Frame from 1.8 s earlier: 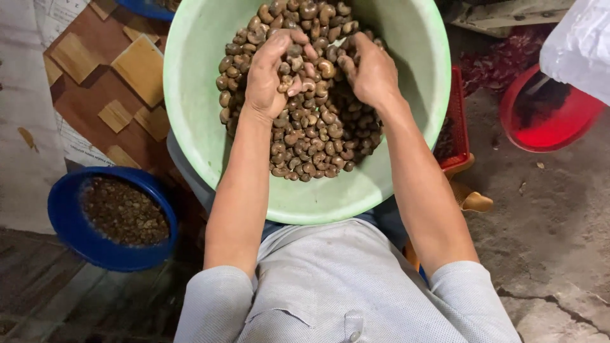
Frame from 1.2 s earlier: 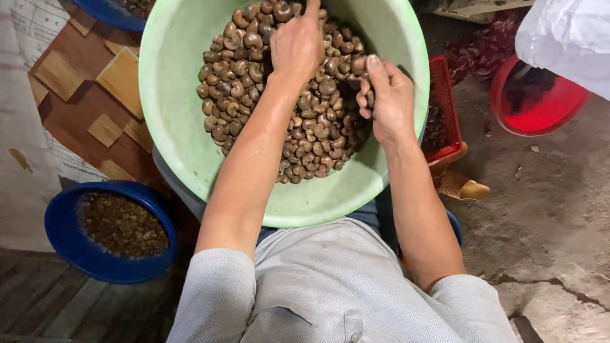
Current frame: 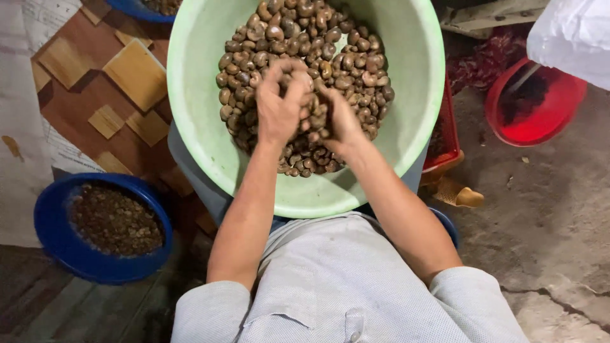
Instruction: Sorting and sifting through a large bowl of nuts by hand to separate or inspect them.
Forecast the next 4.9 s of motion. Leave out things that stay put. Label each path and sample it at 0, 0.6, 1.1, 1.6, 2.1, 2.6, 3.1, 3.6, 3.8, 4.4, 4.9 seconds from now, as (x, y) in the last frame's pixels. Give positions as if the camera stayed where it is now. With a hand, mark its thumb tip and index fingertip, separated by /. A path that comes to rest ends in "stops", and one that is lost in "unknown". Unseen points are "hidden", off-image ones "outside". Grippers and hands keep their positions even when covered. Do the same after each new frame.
handful of cashew nuts: (315, 112) (326, 121) (472, 166) hidden hidden hidden hidden hidden hidden hidden hidden
left hand: (304, 78)/(304, 69) (311, 119)/(305, 85) (310, 122)/(307, 111) (319, 125)/(317, 113) (339, 137)/(349, 113) (328, 125)/(326, 123) (318, 115)/(316, 109) (316, 113)/(316, 105) (318, 113)/(316, 104) (316, 116)/(315, 108) (312, 100)/(312, 94)
right hand: (320, 83)/(308, 103) (327, 81)/(312, 96) (494, 149)/(468, 148) (434, 233)/(435, 244) (463, 161)/(478, 149) (335, 84)/(365, 50) (376, 63)/(369, 59) (363, 65)/(372, 42) (370, 56)/(367, 51) (379, 48)/(392, 32) (392, 55)/(384, 41)

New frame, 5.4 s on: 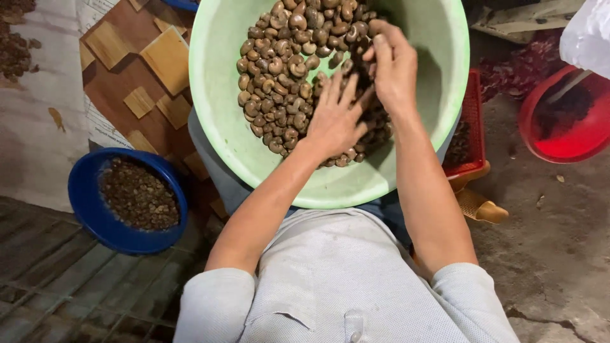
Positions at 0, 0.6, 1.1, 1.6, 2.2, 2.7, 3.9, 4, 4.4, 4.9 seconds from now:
pile of brown cashew nuts: (310, 78) (320, 88) (326, 86) (319, 86) (320, 86) (329, 86) (325, 78) stops
left hand: (367, 125)/(365, 89) (296, 61)/(295, 33) (314, 107)/(323, 89) (278, 69)/(291, 34) (285, 107)/(285, 108) (271, 106)/(272, 95) (291, 85)/(293, 65) (290, 85)/(293, 72) (290, 86)/(292, 62) (291, 67)/(297, 54)
right hand: (381, 40)/(373, 23) (352, 76)/(355, 73) (357, 52)/(365, 37) (336, 47)/(334, 20) (353, 90)/(343, 67) (363, 84)/(354, 70) (326, 74)/(332, 53) (326, 80)/(329, 61) (388, 65)/(375, 55) (337, 71)/(336, 55)

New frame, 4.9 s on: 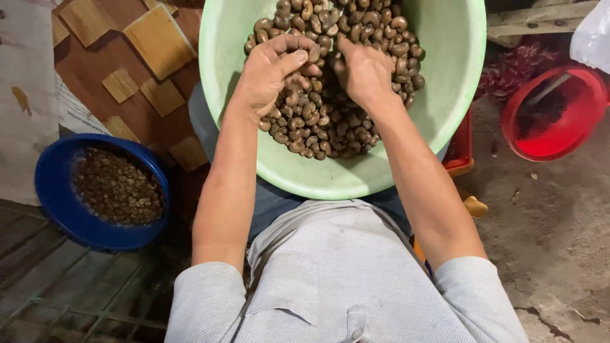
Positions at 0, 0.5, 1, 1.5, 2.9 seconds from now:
left hand: (304, 57)/(310, 45) (296, 45)/(300, 43) (320, 45)/(323, 12) (288, 50)/(280, 50) (286, 35)/(289, 38)
right hand: (344, 66)/(345, 49) (337, 85)/(343, 68) (346, 101)/(353, 82) (346, 44)/(342, 14) (336, 63)/(332, 34)

